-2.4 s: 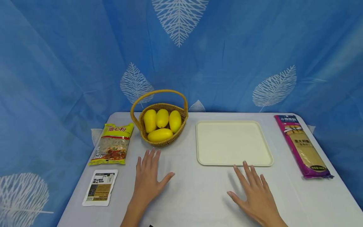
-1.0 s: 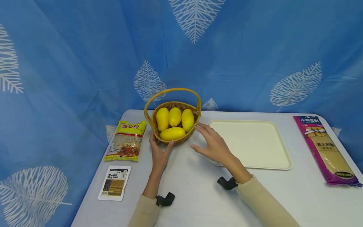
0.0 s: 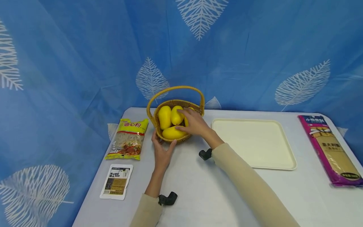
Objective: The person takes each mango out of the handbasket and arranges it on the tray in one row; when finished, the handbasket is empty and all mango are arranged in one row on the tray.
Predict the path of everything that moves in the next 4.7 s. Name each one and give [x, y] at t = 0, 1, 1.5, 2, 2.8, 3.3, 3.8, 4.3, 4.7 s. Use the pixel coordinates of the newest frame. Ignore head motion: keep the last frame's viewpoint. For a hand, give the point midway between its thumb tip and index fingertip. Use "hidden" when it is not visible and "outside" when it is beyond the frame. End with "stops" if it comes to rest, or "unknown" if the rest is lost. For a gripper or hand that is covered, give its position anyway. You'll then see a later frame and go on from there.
yellow mango: [177, 115] [177, 115] [177, 115] [178, 116] [179, 115] [196, 118] [219, 128] [227, 131] [227, 131]
right hand: [178, 119] [174, 113] [174, 116] [175, 116] [177, 117] [195, 122] [218, 133] [225, 135] [225, 136]

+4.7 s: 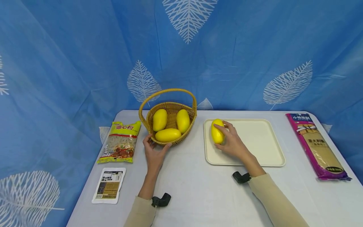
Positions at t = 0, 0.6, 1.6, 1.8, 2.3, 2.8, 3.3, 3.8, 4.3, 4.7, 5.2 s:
yellow mango: [183, 121] [183, 121] [183, 121] [183, 121] [183, 121] [182, 121] [180, 121] [179, 121] [179, 117] [185, 118] [207, 119]
right hand: [217, 136] [212, 135] [209, 135] [204, 132] [183, 125] [177, 123] [177, 127] [177, 126] [177, 121] [184, 125] [207, 127]

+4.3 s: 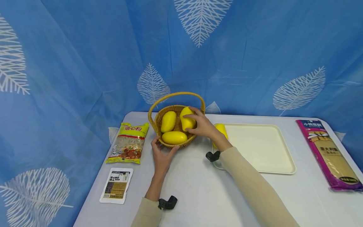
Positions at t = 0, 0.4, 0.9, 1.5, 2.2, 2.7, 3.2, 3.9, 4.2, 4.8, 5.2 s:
yellow mango: [188, 120] [194, 121] [216, 122] [235, 131] [237, 136] stops
right hand: [185, 123] [193, 127] [216, 130] [236, 137] [237, 140] [237, 140] [238, 139] [218, 131] [200, 131] [177, 135] [174, 138]

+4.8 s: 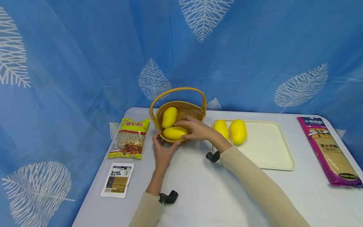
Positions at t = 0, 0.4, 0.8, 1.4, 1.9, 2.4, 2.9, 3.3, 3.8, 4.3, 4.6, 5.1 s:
yellow mango: [175, 133] [175, 133] [175, 133] [175, 132] [180, 125] [200, 121] [225, 121] [242, 123] [256, 127] [258, 131] stops
right hand: [179, 132] [175, 135] [175, 135] [175, 135] [181, 128] [201, 126] [226, 127] [243, 128] [255, 130] [257, 132] [256, 134] [255, 134]

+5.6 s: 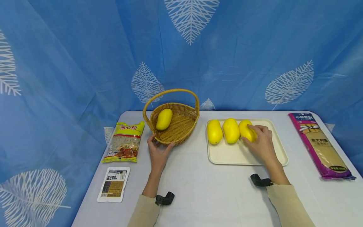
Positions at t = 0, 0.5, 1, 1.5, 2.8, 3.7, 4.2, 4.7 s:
right hand: [248, 132] [231, 123] [198, 127] [178, 127] [162, 127] [161, 131] [162, 130] [165, 127]

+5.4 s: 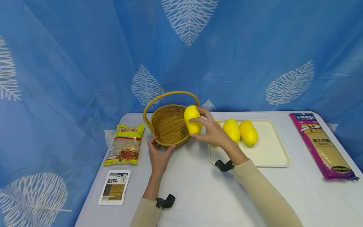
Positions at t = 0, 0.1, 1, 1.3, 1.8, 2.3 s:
yellow mango: [193, 120] [198, 120] [263, 120] [269, 126] [266, 131] [265, 132]
right hand: [192, 129] [198, 128] [261, 126] [268, 132] [265, 136] [264, 137]

